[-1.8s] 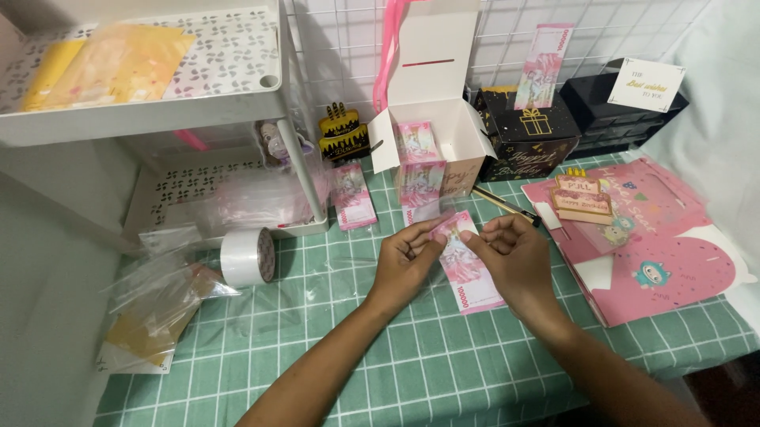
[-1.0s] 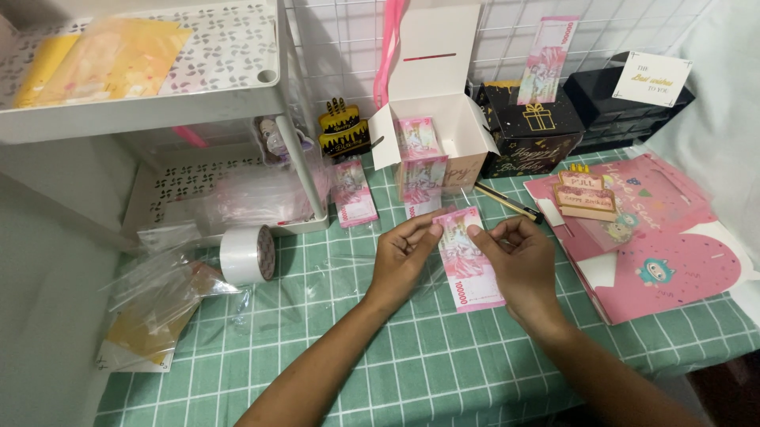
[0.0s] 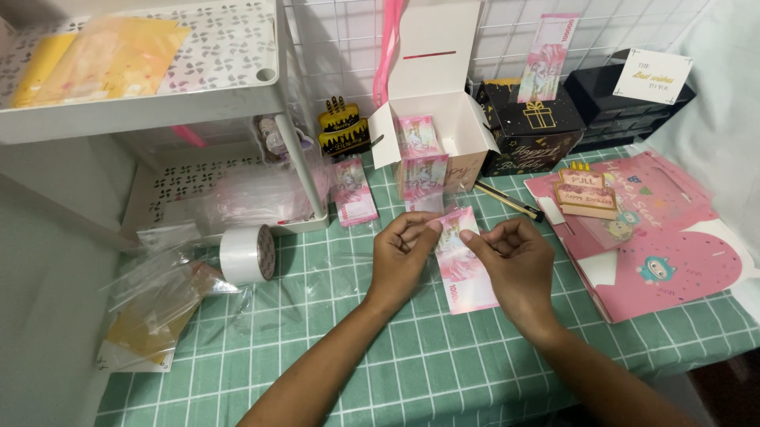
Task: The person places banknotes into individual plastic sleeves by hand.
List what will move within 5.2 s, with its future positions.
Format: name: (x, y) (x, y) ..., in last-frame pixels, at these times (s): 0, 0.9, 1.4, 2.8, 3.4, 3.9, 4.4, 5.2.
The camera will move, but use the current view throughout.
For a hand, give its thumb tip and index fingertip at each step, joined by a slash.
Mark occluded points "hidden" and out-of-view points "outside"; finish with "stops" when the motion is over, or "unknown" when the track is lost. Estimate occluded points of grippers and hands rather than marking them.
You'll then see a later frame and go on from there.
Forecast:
pink 100000 banknote: (464, 261) (468, 279) (459, 272) (452, 243) (456, 235) (456, 227) (455, 248) (457, 232)
clear plastic sleeve: (449, 244) (451, 244) (449, 246) (443, 239) (452, 237) (453, 231) (453, 245) (454, 228)
left hand: (439, 223)/(439, 212) (435, 215)/(442, 211) (441, 219)/(444, 207) (448, 236)/(419, 186) (460, 244)/(425, 182) (459, 254)/(430, 196) (427, 212)/(428, 204) (428, 168)/(442, 180)
right hand: (465, 230)/(490, 242) (472, 245)/(488, 244) (463, 243)/(484, 249) (463, 244)/(489, 237) (473, 254)/(496, 247) (475, 250)/(498, 244) (466, 269)/(471, 240) (465, 255)/(461, 246)

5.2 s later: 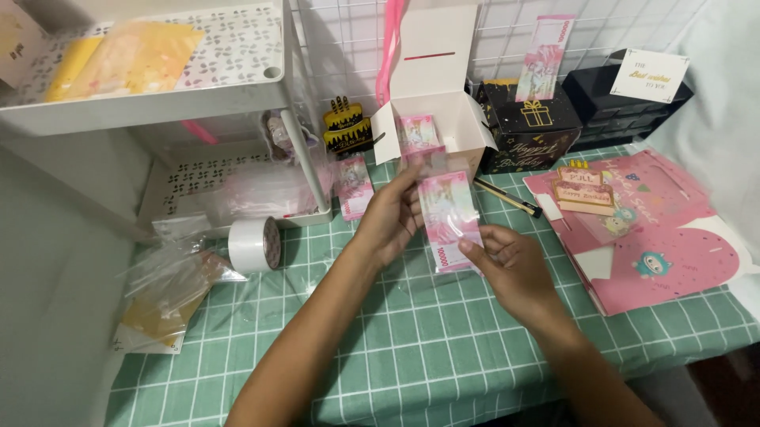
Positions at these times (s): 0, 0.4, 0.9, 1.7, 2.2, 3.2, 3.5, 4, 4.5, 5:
pink 100000 banknote: (451, 222) (461, 226) (452, 209) (432, 166) (410, 92) (398, 30) (393, 29) (408, 43) (406, 39) (392, 35)
clear plastic sleeve: (449, 218) (458, 222) (451, 199) (431, 157) (410, 82) (397, 30) (391, 32) (407, 43) (405, 39) (392, 35)
left hand: (424, 161)/(437, 172) (451, 162)/(475, 184) (449, 131)/(473, 145) (431, 102)/(471, 118) (404, 27)/(438, 23) outside outside (390, 3)/(427, 1) (408, 5)/outside (400, 12)/outside
right hand: (459, 244)/(457, 236) (468, 243)/(464, 234) (459, 246)/(463, 227) (455, 234)/(457, 223) (437, 153)/(443, 171) (420, 105)/(417, 94) (420, 108)/(417, 106) (434, 108)/(434, 117) (434, 109)/(430, 140) (408, 119)/(407, 116)

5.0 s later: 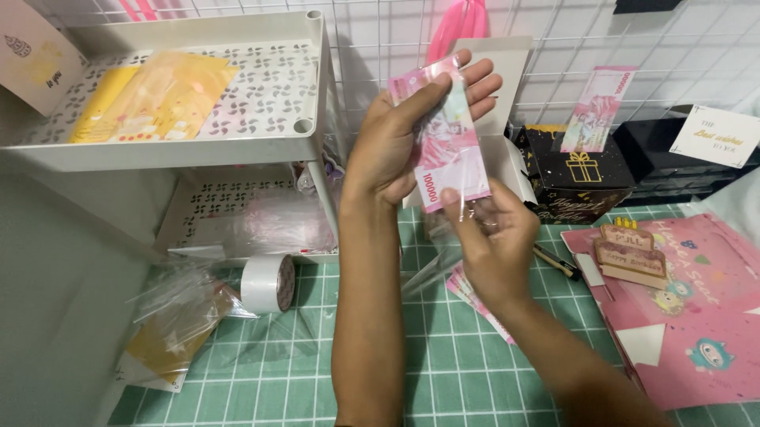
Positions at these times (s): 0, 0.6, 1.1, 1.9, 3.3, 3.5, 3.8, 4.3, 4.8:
pink 100000 banknote: (443, 135) (486, 129) (520, 132) (475, 143) stops
clear plastic sleeve: (443, 135) (486, 129) (520, 132) (475, 143) stops
left hand: (449, 80)/(469, 55) (493, 119)/(493, 130) (478, 251)/(482, 206) (485, 213)/(495, 161) (490, 263)/(488, 169) (488, 229)/(489, 168) (487, 237)/(487, 179) (494, 262)/(496, 238) (484, 277)/(496, 226)
right hand: (445, 193)/(444, 185) (485, 179)/(484, 171) (525, 137)/(528, 133) (515, 182)/(495, 154) (487, 187)/(482, 159) (496, 181)/(490, 174) (497, 166)/(492, 163) (527, 138)/(524, 138) (526, 141)/(525, 146)

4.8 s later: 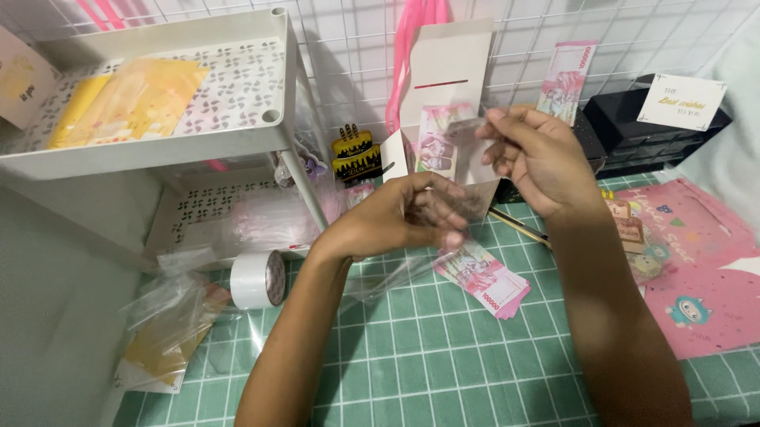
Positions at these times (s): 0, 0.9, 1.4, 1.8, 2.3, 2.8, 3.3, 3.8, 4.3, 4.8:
pink 100000 banknote: (483, 276) (483, 276) (482, 272) (482, 268) (539, 251) (511, 224) (481, 208) (473, 189) (456, 191) (453, 180)
clear plastic sleeve: (461, 180) (427, 193) (442, 188) (437, 186) (431, 178) (423, 161) (432, 153) (435, 148) (428, 158) (431, 169)
left hand: (459, 246)/(469, 198) (432, 204)/(440, 131) (456, 221)/(459, 133) (450, 219)/(454, 127) (450, 207)/(441, 117) (451, 193)/(431, 104) (448, 179)/(430, 100) (438, 183)/(427, 99) (455, 196)/(428, 107) (440, 212)/(434, 118)
right hand: (492, 116)/(492, 120) (497, 229)/(519, 227) (467, 271)/(480, 243) (477, 247)/(478, 244) (536, 224)/(513, 232) (479, 196)/(470, 189) (459, 176)/(506, 158) (463, 153)/(516, 149) (449, 159)/(489, 147) (444, 161)/(470, 135)

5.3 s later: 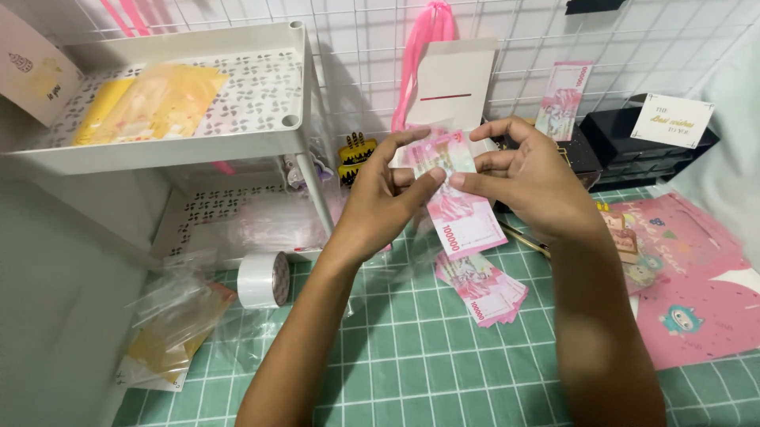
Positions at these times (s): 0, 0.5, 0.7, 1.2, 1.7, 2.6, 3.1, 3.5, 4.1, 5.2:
pink 100000 banknote: (456, 196) (452, 186) (451, 190) (447, 223) (440, 211) (440, 207) (438, 197) (431, 192) (427, 182) (414, 171)
clear plastic sleeve: (445, 180) (446, 180) (447, 183) (439, 201) (428, 192) (427, 186) (429, 182) (425, 179) (424, 177) (414, 173)
left hand: (439, 172)/(433, 136) (442, 177)/(425, 146) (443, 174)/(429, 152) (408, 145)/(435, 140) (395, 142)/(413, 121) (385, 138)/(396, 125) (389, 137)/(408, 122) (387, 137)/(409, 123) (388, 138)/(406, 122) (374, 132)/(405, 117)
right hand: (453, 181)/(471, 142) (453, 177)/(469, 136) (452, 177)/(471, 123) (442, 216)/(445, 138) (436, 208)/(444, 133) (459, 226)/(438, 151) (460, 226)/(438, 153) (457, 230)/(437, 151) (453, 232)/(433, 157) (451, 219)/(429, 204)

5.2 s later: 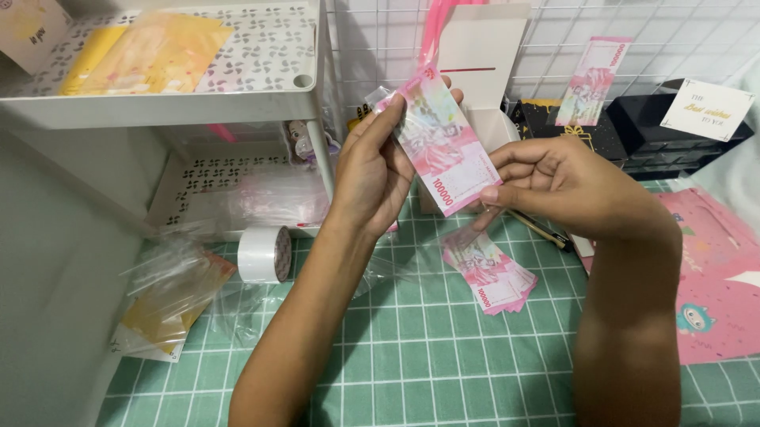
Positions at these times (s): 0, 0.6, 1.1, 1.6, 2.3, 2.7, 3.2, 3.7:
pink 100000 banknote: (442, 145) (437, 138) (435, 134) (432, 133) (454, 147) (458, 141) stops
clear plastic sleeve: (442, 147) (436, 141) (433, 138) (432, 137) (454, 149) (458, 144) stops
left hand: (400, 98)/(435, 84) (390, 93)/(427, 76) (385, 94)/(425, 78) (384, 94)/(422, 75) (401, 109)/(419, 110) (402, 105)/(421, 101) (416, 119)/(423, 94) (437, 130)/(427, 97)
right hand: (481, 201)/(455, 183) (482, 192)/(462, 173) (481, 186)/(471, 158) (479, 186)/(466, 164) (489, 198)/(478, 178) (497, 195)/(485, 179) (500, 193)/(492, 131) (509, 226)/(493, 137)

